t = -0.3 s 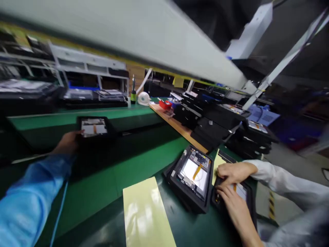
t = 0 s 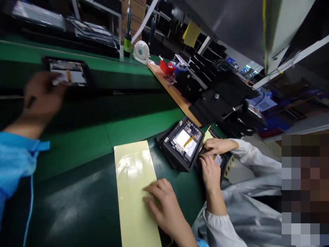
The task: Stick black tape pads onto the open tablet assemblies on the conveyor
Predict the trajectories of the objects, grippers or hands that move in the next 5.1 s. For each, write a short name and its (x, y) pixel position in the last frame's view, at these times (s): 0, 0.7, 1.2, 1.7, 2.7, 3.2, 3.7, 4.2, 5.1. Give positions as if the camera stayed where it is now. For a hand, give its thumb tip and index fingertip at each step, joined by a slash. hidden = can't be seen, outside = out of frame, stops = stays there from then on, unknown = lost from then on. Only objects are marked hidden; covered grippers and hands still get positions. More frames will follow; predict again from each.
yellow backing sheet: (137, 196) (97, 193) (93, 201) (90, 203) (75, 223) outside stops
narrow black tape strip: (31, 102) (54, 234) (59, 232) (65, 230) (72, 234) hidden hidden hidden hidden
left hand: (96, 108)/(103, 112) (97, 210)/(111, 184) (93, 218)/(115, 190) (100, 221)/(116, 188) (95, 225)/(115, 192) unknown
right hand: (159, 186)/(155, 181) (127, 220)/(119, 217) (123, 221)/(116, 221) (120, 222)/(113, 221) outside outside unknown

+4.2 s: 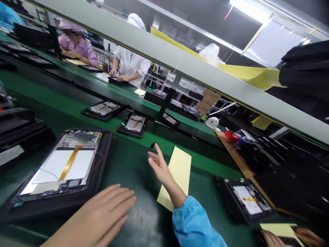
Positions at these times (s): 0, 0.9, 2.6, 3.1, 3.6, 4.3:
open tablet assembly in black tray: (134, 124) (134, 124) (134, 124) (134, 124) (134, 124) (156, 135)
wide black tape pad: (153, 145) (161, 191) (163, 201) (165, 216) (146, 181) (142, 137)
narrow black tape strip: hidden hidden hidden hidden (136, 200) (136, 146)
left hand: (126, 221)/(141, 205) (167, 170)/(165, 187) unknown
right hand: (147, 160)/(152, 146) (180, 186)/(161, 189) (160, 205)/(159, 194) (160, 218)/(161, 202) (172, 177)/(177, 163) (161, 145)/(170, 138)

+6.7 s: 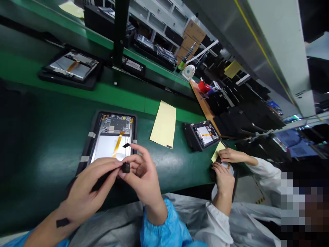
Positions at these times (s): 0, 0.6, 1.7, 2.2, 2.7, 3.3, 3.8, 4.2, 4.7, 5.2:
wide black tape pad: hidden hidden (77, 179) (75, 186) (97, 194) (93, 193) (89, 189) (86, 185) (79, 186) (83, 182)
narrow black tape strip: (126, 145) (137, 144) (119, 150) (124, 149) (145, 158) (144, 147) (143, 138) (142, 130) (123, 162) (125, 164)
narrow black tape strip: (63, 222) (56, 201) (59, 203) (59, 209) hidden hidden hidden (68, 212) (77, 207) (86, 202)
left hand: (111, 168)/(119, 164) (119, 167)/(118, 162) (103, 174)/(116, 167) (100, 179)/(118, 171) (113, 182)/(128, 166) (108, 189)/(127, 173) unknown
right hand: (113, 175)/(129, 146) (128, 170)/(140, 144) (124, 165)/(115, 146) (123, 166)/(120, 148) (131, 172)/(135, 160) (136, 150)/(133, 140) (134, 138)/(131, 125) (139, 141)/(143, 131) (133, 170)/(126, 162) (135, 173)/(127, 166)

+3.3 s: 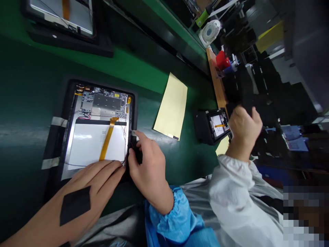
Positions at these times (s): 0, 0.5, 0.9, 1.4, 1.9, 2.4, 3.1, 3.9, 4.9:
wide black tape pad: (76, 205) (68, 202) (61, 199) (46, 208) (53, 200) (77, 189) (63, 194) (64, 196) (97, 138)
narrow black tape strip: (148, 144) (148, 134) (148, 122) (118, 164) (121, 164) (124, 164) (125, 163) (124, 164) hidden
narrow black tape strip: hidden hidden outside (44, 244) (58, 237) (71, 230) (55, 236) (55, 240) (66, 164)
right hand: (136, 147)/(132, 131) (133, 129)/(129, 109) (143, 140)/(149, 124) (132, 183)/(122, 165) (135, 184)/(123, 164) (139, 185)/(123, 164) (148, 191)/(124, 164) (139, 184)/(124, 164) (135, 188)/(124, 164)

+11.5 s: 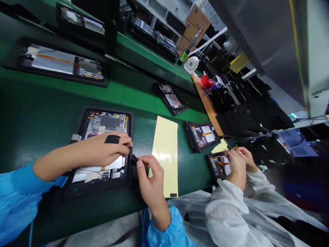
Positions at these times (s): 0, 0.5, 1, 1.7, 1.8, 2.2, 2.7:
wide black tape pad: (113, 139) (114, 128) stops
narrow black tape strip: (134, 159) (131, 152) (129, 150) hidden hidden hidden hidden
left hand: (121, 147)/(123, 157) (128, 143)/(122, 146) unknown
right hand: (141, 161)/(136, 164) (134, 159)/(127, 161) (116, 182)/(112, 180) (134, 151)/(129, 153) (133, 146)/(129, 149) (125, 150)/(126, 157) (124, 151)/(125, 157)

